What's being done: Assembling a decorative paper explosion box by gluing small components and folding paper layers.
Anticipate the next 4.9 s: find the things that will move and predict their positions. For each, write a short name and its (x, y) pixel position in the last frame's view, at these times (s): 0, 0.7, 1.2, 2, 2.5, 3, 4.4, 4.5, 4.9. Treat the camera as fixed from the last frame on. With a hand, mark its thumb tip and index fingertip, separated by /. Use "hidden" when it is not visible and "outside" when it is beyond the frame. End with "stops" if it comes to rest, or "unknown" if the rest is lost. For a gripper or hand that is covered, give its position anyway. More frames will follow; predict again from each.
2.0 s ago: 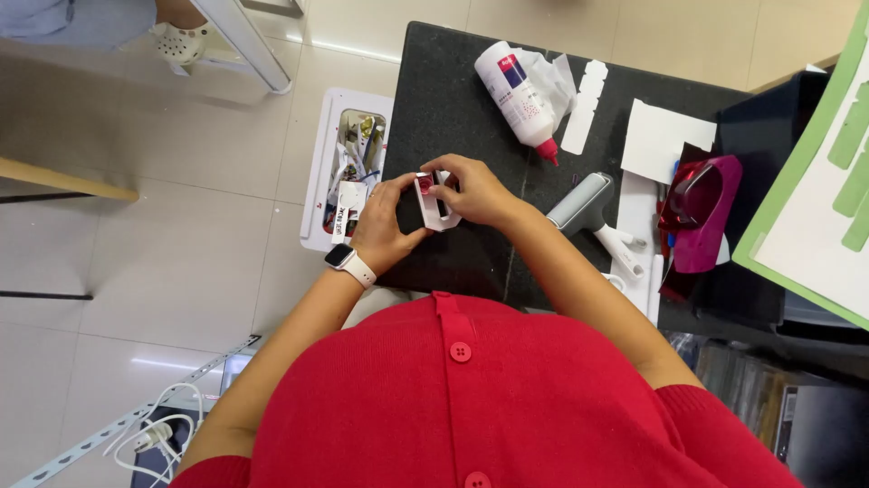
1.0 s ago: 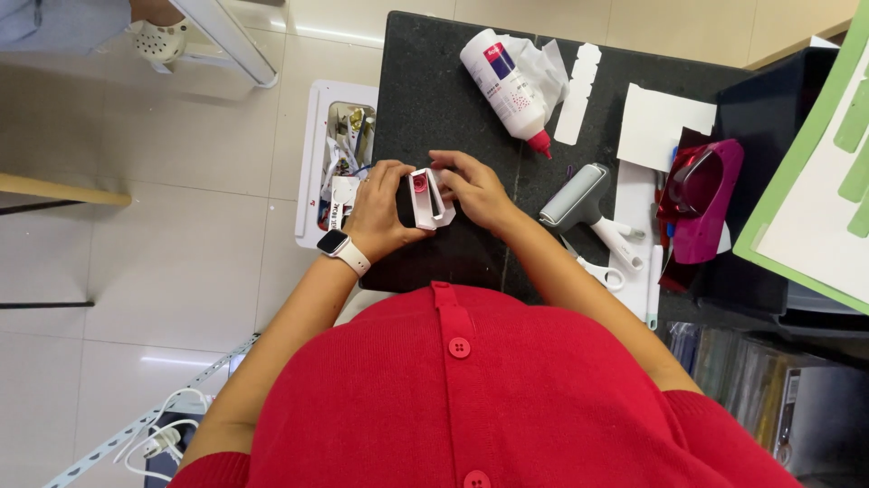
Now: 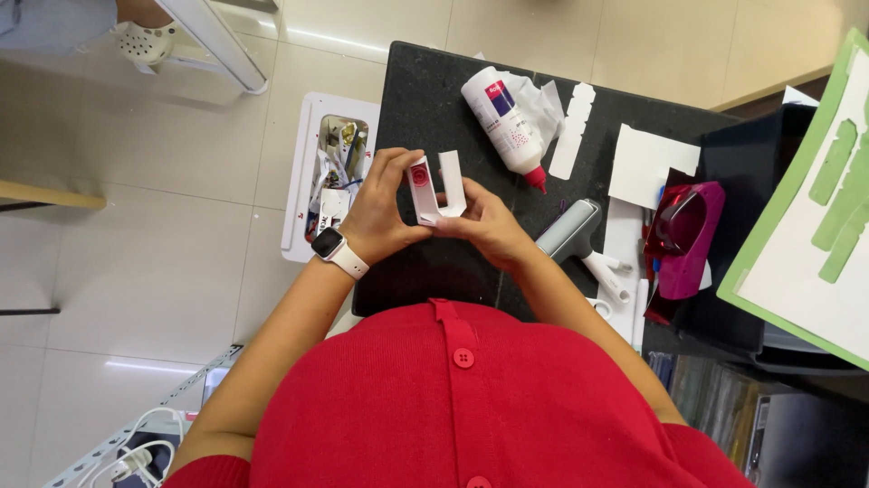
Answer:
small white folded paper piece with red rose: (437, 190) (443, 187) (443, 195) (433, 205) (437, 207) stops
left hand: (437, 227)/(423, 152) (450, 222)/(426, 145) (445, 231)/(428, 158) (437, 243)/(417, 176) (431, 242)/(420, 180) (431, 240)/(419, 176) (419, 220)/(432, 178) (427, 239)/(432, 175) (434, 243)/(431, 173)
right hand: (431, 224)/(436, 179) (432, 212)/(440, 174) (434, 219)/(441, 181) (455, 220)/(445, 185) (449, 231)/(448, 172) (463, 217)/(426, 197) (449, 232)/(463, 182) (451, 233)/(462, 182) (437, 242)/(460, 188)

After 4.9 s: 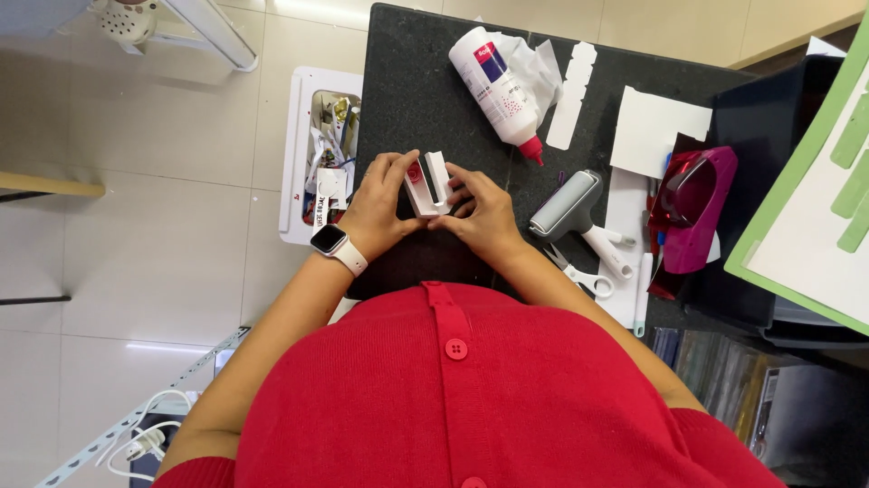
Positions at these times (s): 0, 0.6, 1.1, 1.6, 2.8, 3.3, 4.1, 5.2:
left hand: (424, 224)/(417, 150) (415, 222)/(411, 148) (417, 223)/(416, 154) (423, 226)/(419, 151) (425, 223)/(437, 157) (425, 223)/(426, 148) stops
right hand: (428, 222)/(450, 164) (439, 216)/(443, 168) (450, 209)/(443, 161) (451, 211)/(441, 156) (448, 189)/(442, 160) (432, 204)/(424, 189) (441, 195)/(424, 185) (421, 177)/(416, 174)

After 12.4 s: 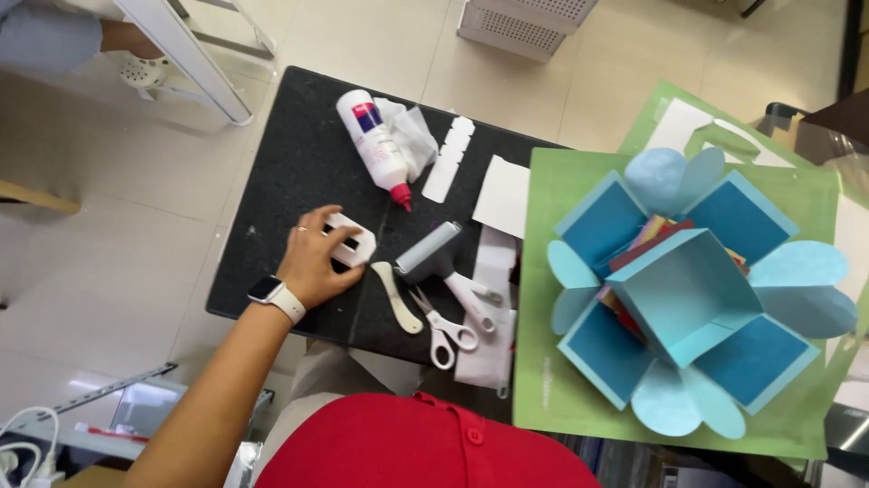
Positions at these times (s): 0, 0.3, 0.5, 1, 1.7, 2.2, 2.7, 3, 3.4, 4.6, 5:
small white folded paper piece with red rose: (350, 240) (334, 271) (307, 265) (307, 265) (307, 265) (307, 265) (307, 265) (306, 255) (331, 287) (278, 182) (287, 183)
maroon paper explosion box: hidden (580, 127) (290, 179) (260, 194) (254, 174) (279, 180) (268, 169) (252, 166) (269, 169) (284, 181) (284, 181)
maroon square box lid: hidden (664, 32) (364, 142) (306, 159) (478, 240) (470, 238) stops
left hand: (359, 270)/(360, 233) (325, 302)/(346, 266) (283, 273)/(261, 223) (287, 231)/(223, 150) (220, 184)/(228, 174) (229, 230)/(237, 153) (205, 176)/(192, 149) (231, 225)/(223, 197) (253, 256)/(254, 213) (249, 231)/(241, 193) (268, 223)/(272, 140)

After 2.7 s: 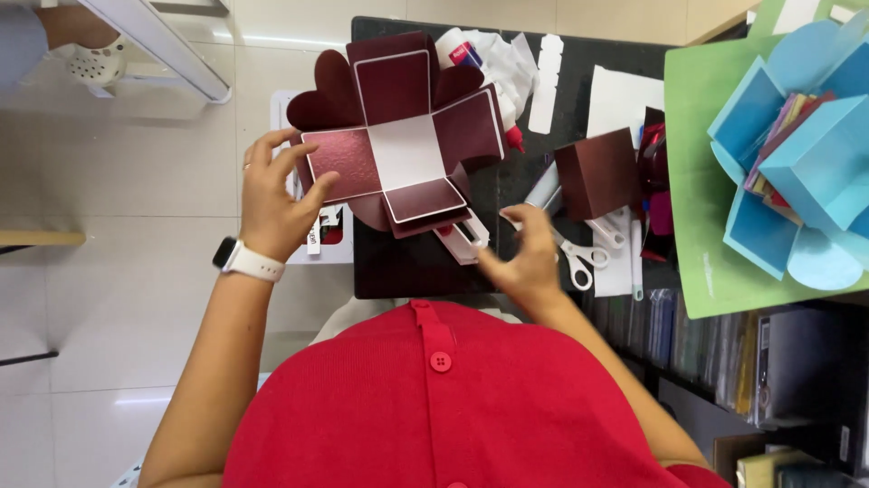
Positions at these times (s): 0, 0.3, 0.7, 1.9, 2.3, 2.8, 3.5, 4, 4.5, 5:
small white folded paper piece with red rose: (463, 237) (445, 231) (503, 256) (403, 162) stops
left hand: (340, 175)/(317, 148) (392, 220)/(383, 193) (405, 246)/(399, 202) (388, 221)/(372, 183) (403, 208)/(380, 116) (397, 215)/(381, 120) (398, 217)/(379, 125) (397, 203)/(394, 128) (402, 206)/(397, 131) (401, 206)/(396, 136)
right hand: (479, 247)/(504, 213) (422, 236)/(454, 212) (491, 253)/(505, 225) (442, 165)/(431, 141) (430, 180)/(411, 126) (439, 185)/(420, 128) (431, 202)/(416, 128) (421, 190)/(413, 134) stops

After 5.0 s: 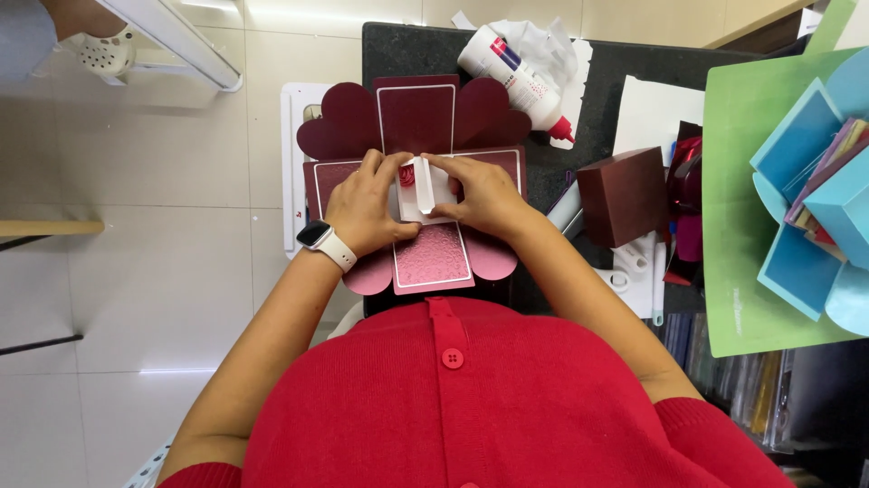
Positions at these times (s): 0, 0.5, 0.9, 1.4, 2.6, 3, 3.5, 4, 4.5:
maroon paper explosion box: (421, 184) (421, 184) (421, 184) (423, 192) (412, 208) (411, 208) (423, 213) (418, 198) (416, 203)
left hand: (413, 231)/(410, 158) (413, 230)/(410, 157) (415, 231)/(409, 159) (418, 232)/(410, 159) (364, 220)/(327, 156) (341, 228)/(295, 182) (373, 234)/(357, 186) (321, 240)/(309, 202) (330, 242)/(331, 191)
right hand: (430, 214)/(422, 155) (427, 214)/(422, 154) (444, 217)/(437, 151) (506, 201)/(526, 160) (487, 212)/(497, 157) (504, 206)/(506, 158) (489, 219)/(487, 170) (523, 203)/(528, 160) (524, 200)/(515, 156)

